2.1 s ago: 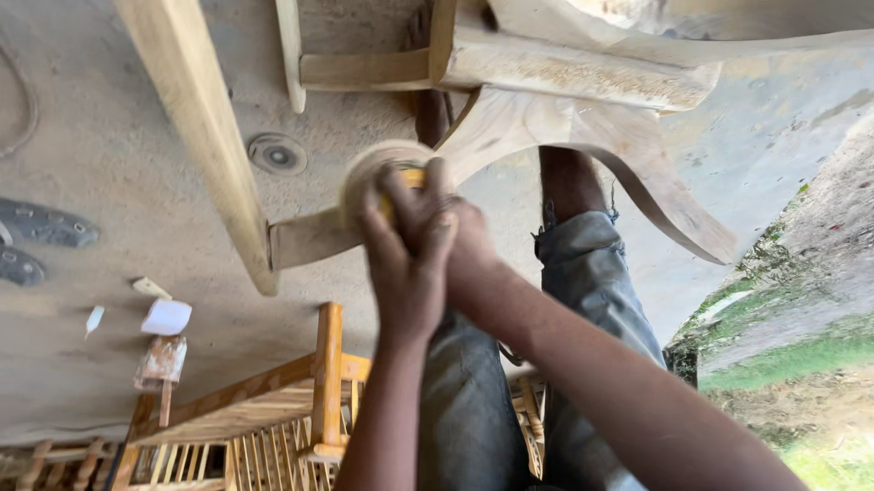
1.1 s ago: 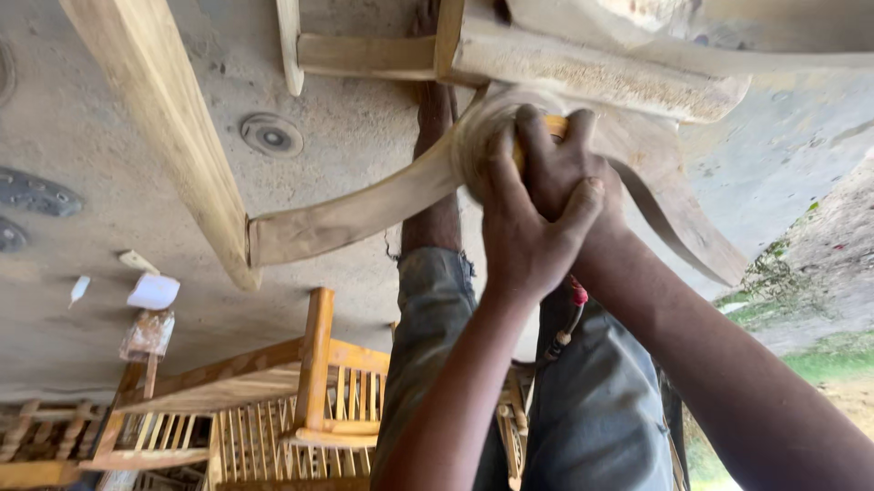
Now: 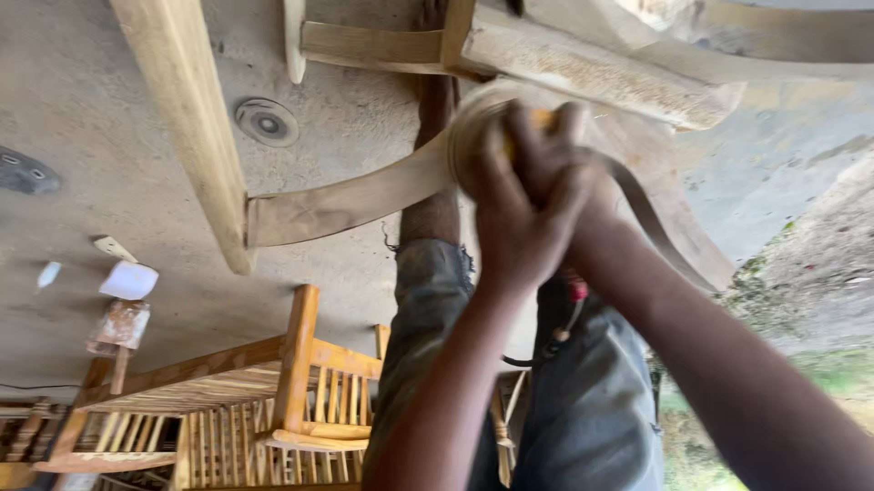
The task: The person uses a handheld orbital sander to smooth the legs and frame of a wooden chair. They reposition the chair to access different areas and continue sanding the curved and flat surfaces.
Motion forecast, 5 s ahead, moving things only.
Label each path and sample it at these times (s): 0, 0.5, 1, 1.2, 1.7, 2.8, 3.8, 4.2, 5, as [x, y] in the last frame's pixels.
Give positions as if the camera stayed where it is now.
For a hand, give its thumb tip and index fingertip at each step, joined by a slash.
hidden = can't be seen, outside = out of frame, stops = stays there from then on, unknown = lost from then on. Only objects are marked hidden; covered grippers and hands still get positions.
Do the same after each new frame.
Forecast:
yellow orbital sander: [508, 136] [384, 182] [385, 195] [441, 168] [477, 165] [441, 196] [457, 176] [511, 155] [496, 173]
left hand: [574, 167]/[491, 117] [427, 221]/[344, 164] [441, 236]/[359, 180] [509, 200]/[428, 131] [522, 210]/[446, 153] [512, 215]/[436, 163] [514, 198]/[456, 148] [560, 195]/[499, 141] [566, 217]/[453, 163]
right hand: [512, 166]/[516, 103] [377, 222]/[362, 165] [388, 246]/[369, 186] [427, 229]/[409, 179] [510, 206]/[471, 145] [440, 243]/[438, 186] [466, 215]/[469, 155] [486, 203]/[498, 146] [510, 212]/[509, 156]

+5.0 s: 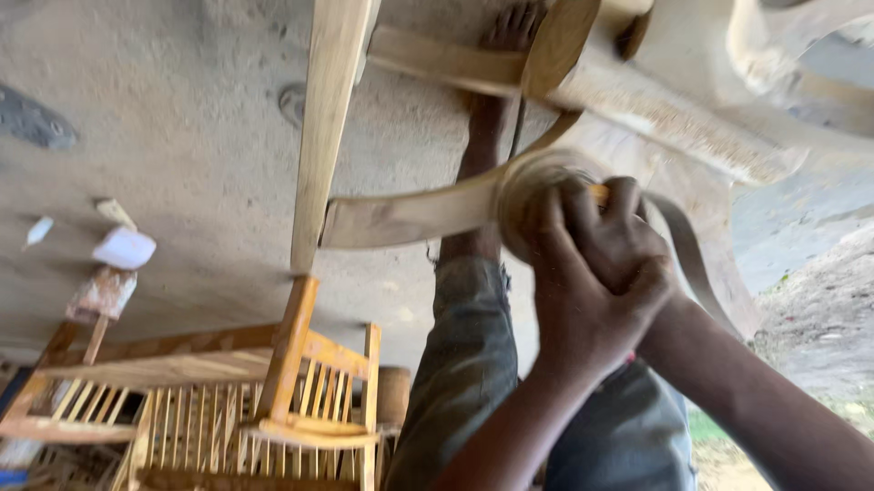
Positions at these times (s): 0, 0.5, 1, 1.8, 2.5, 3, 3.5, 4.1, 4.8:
yellow orbital sander: [560, 202] [577, 192] [443, 204] [399, 204] [401, 217] [432, 212] [404, 199] [394, 238] [573, 174]
left hand: [643, 260]/[530, 189] [682, 230]/[555, 165] [526, 241]/[412, 182] [473, 255]/[363, 212] [466, 279]/[364, 216] [499, 267]/[404, 213] [470, 246]/[373, 205] [465, 300]/[379, 233] [617, 273]/[596, 204]
right hand: [558, 240]/[566, 185] [569, 230]/[575, 174] [458, 255]/[449, 198] [415, 247]/[394, 189] [422, 243]/[416, 194] [459, 247]/[450, 190] [434, 237]/[424, 174] [407, 286]/[400, 219] [564, 225]/[619, 173]

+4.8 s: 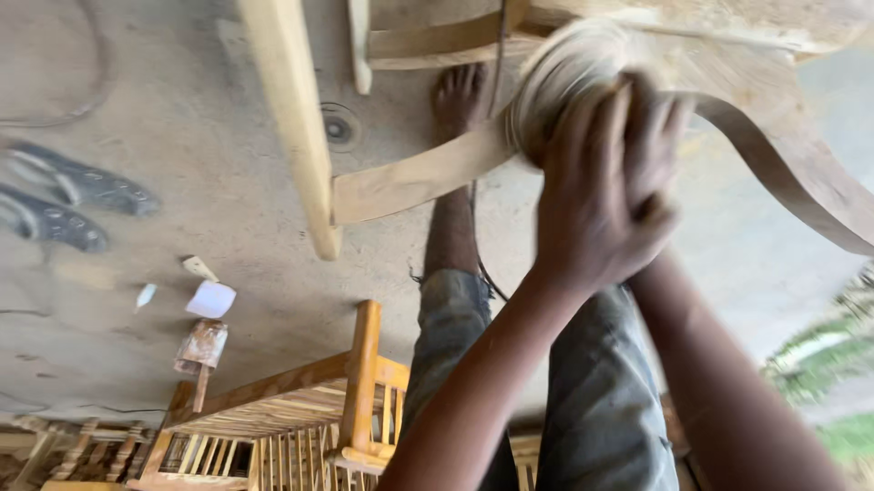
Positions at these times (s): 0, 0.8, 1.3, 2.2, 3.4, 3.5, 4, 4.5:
yellow orbital sander: [580, 93] [582, 106] [473, 191] [632, 56] [565, 97] [670, 87] [543, 105] [571, 105]
left hand: [660, 189]/[608, 108] [662, 201]/[617, 113] [515, 290]/[463, 222] [710, 127]/[651, 35] [663, 209]/[597, 96] [711, 203]/[684, 80] [637, 214]/[557, 110] [644, 199]/[565, 98]
right hand: [588, 156]/[639, 84] [564, 193]/[626, 124] [481, 259]/[514, 188] [466, 177]/[476, 139] [574, 110]/[589, 89] [576, 132]/[619, 96] [546, 128]/[576, 103] [658, 124]/[658, 96]

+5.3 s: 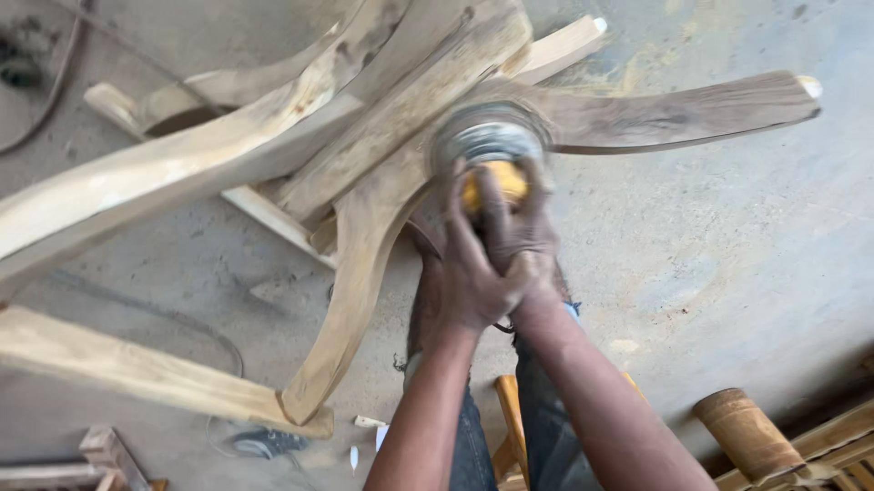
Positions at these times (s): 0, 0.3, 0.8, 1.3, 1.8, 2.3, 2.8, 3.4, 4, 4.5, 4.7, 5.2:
yellow orbital sander: [492, 164] [461, 176] [717, 136] [468, 180] [734, 135] [666, 176] [519, 200] [826, 147] outside [848, 64] [807, 79] [873, 51]
left hand: [521, 250]/[446, 175] [509, 263]/[424, 186] [729, 267]/[676, 144] [514, 257]/[428, 182] [771, 247]/[697, 137] [725, 265]/[640, 169] [577, 271]/[483, 201] outside outside outside/[846, 17] outside/[816, 35] outside
right hand: [479, 205]/[490, 167] [518, 192]/[538, 152] [635, 182]/[728, 150] [435, 227]/[452, 177] [666, 201]/[724, 160] [612, 228]/[653, 190] [497, 241]/[519, 194] [853, 163]/[822, 125] outside outside [866, 61]/[869, 7] outside

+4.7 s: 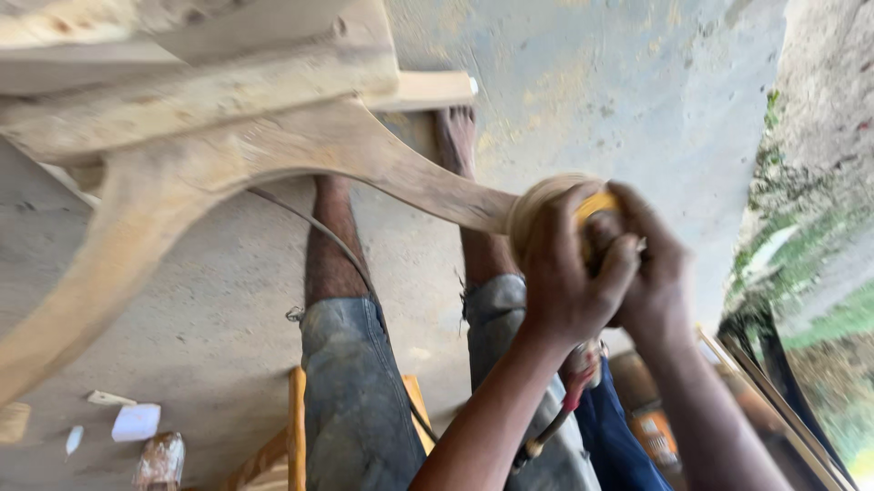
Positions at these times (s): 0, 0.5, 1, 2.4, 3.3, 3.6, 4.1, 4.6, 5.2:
yellow orbital sander: [574, 221] [611, 218] [599, 238] [494, 212] [439, 191] [532, 214] [578, 237] [508, 207] [450, 166]
left hand: [620, 238]/[587, 194] [667, 229]/[630, 187] [645, 253]/[613, 213] [539, 241]/[508, 197] [479, 211]/[458, 173] [560, 221]/[533, 177] [614, 256]/[583, 205] [531, 224]/[501, 184] [463, 176]/[443, 139]
right hand: [604, 226]/[618, 187] [643, 214]/[654, 184] [627, 249]/[633, 206] [537, 244]/[545, 200] [493, 222]/[501, 179] [562, 233]/[576, 191] [596, 249]/[610, 211] [529, 228]/[534, 182] [465, 182]/[481, 141]

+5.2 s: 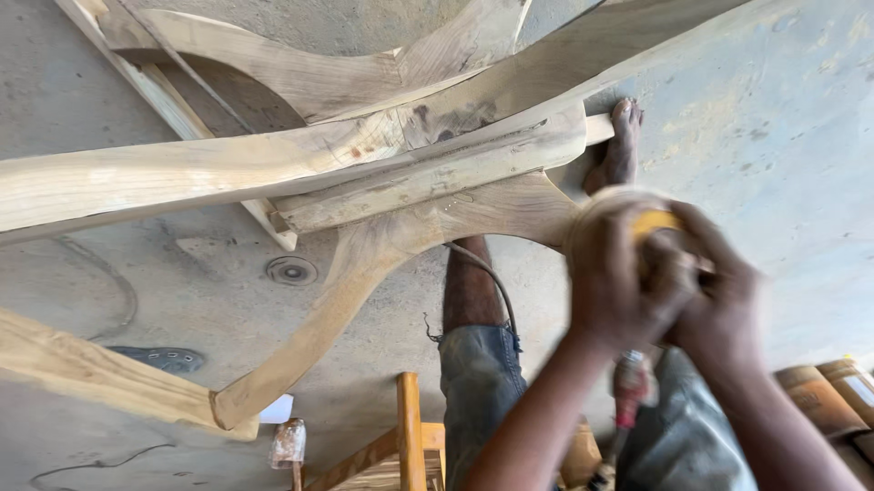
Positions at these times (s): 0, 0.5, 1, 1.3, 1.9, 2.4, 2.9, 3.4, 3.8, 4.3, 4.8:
yellow orbital sander: [634, 232] [604, 228] [687, 275] [527, 233] outside [634, 328] [675, 323] [736, 333] [635, 315] [633, 323] [481, 284]
left hand: [665, 252]/[631, 209] [630, 244]/[604, 199] [705, 300]/[677, 252] [544, 255]/[521, 212] outside [678, 433]/[654, 345] [690, 428]/[698, 348] [745, 437]/[780, 371] [659, 401]/[677, 335] [645, 409]/[674, 358] [529, 358]/[512, 305]
right hand: [646, 245]/[659, 203] [621, 242]/[634, 198] [697, 298]/[716, 252] [540, 262]/[557, 211] outside [591, 396]/[651, 348] [624, 348]/[694, 346] [678, 366]/[734, 365] [576, 354]/[611, 346] [574, 353]/[588, 352] [444, 311]/[457, 298]

